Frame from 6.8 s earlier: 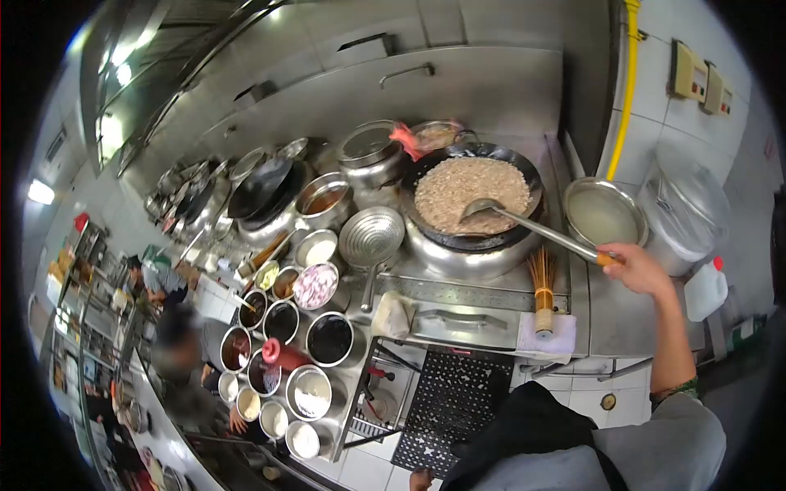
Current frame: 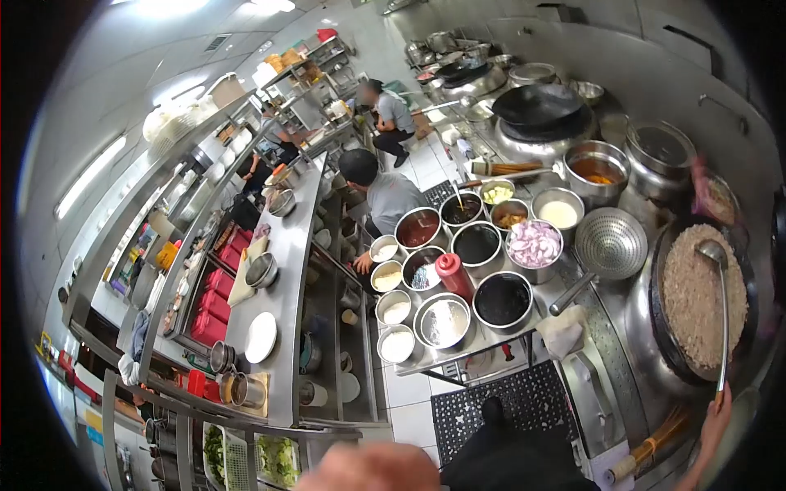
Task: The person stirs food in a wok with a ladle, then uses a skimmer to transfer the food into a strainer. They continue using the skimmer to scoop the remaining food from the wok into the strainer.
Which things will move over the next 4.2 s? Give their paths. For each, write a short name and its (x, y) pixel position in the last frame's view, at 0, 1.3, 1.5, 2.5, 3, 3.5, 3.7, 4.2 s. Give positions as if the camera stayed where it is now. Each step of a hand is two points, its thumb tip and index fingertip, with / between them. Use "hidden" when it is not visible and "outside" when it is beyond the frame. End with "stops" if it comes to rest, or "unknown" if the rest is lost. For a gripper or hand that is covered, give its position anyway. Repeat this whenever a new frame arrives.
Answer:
long steel ladle with wooden grip: (725, 307) (719, 348) (718, 354) (736, 342) (734, 383) (704, 349) (710, 333) (729, 317)

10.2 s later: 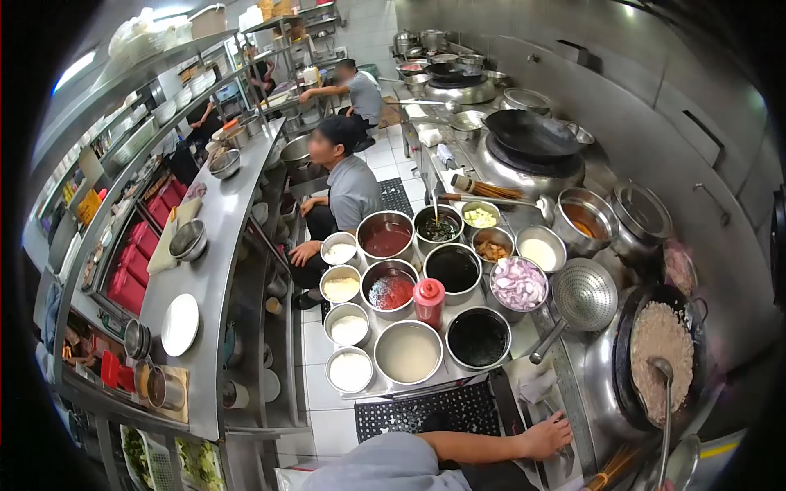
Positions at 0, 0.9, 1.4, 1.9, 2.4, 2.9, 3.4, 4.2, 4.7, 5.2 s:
long steel ladle with wooden grip: (668, 415) (694, 410) (701, 442) (680, 455) (678, 460) (653, 417) (687, 377) (665, 410) (663, 420) (661, 431)
right hand: outside/(663, 489) (667, 470)/(680, 455) outside/(681, 488) outside unknown

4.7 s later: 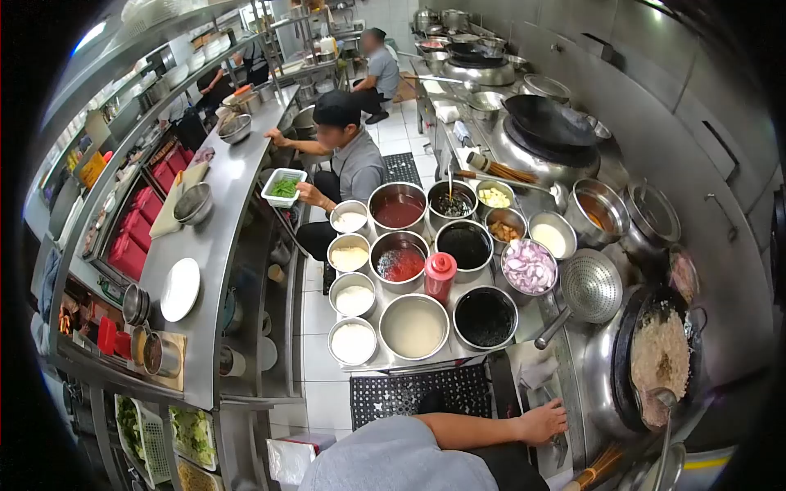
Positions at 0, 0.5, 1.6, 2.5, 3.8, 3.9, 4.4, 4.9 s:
long steel ladle with wooden grip: (659, 417) (658, 428) (674, 391) (665, 429) (680, 416) (690, 413) (678, 438) (669, 427)

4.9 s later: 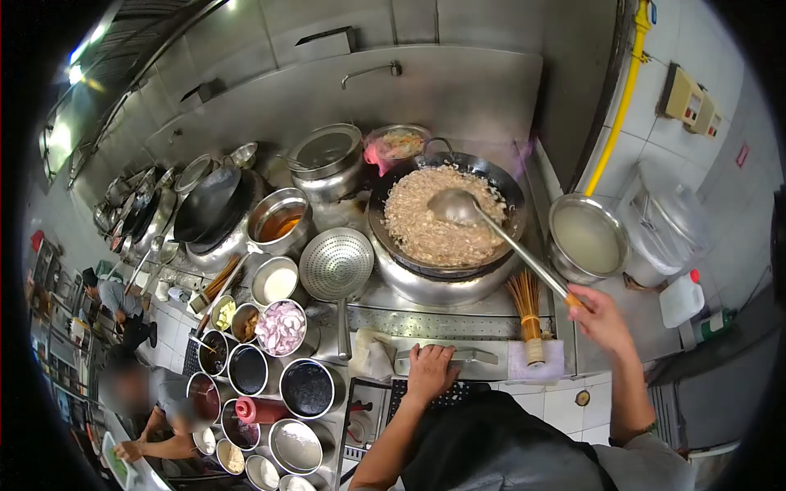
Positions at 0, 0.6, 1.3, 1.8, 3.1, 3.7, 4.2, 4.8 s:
long steel ladle with wooden grip: (506, 239) (501, 207) (555, 218) (610, 249) hidden (597, 231) (597, 231) hidden
fine wire mesh skimmer: (319, 151) (319, 151) (319, 151) (319, 151) (313, 155) (276, 160) (366, 125) hidden
left hand: (457, 368)/(453, 347) (458, 366)/(452, 347) (458, 367)/(451, 350) (449, 383)/(439, 363) (290, 401)/(283, 398) (284, 415)/(272, 404) (306, 462)/(298, 452) (373, 432)/(358, 423)
right hand: (572, 312)/(570, 290) (556, 265)/(555, 246) (618, 293)/(613, 279) (627, 280)/(628, 265) (302, 136)/(300, 135) (288, 159)/(283, 160) (371, 147)/(370, 152) (461, 144)/(460, 138)

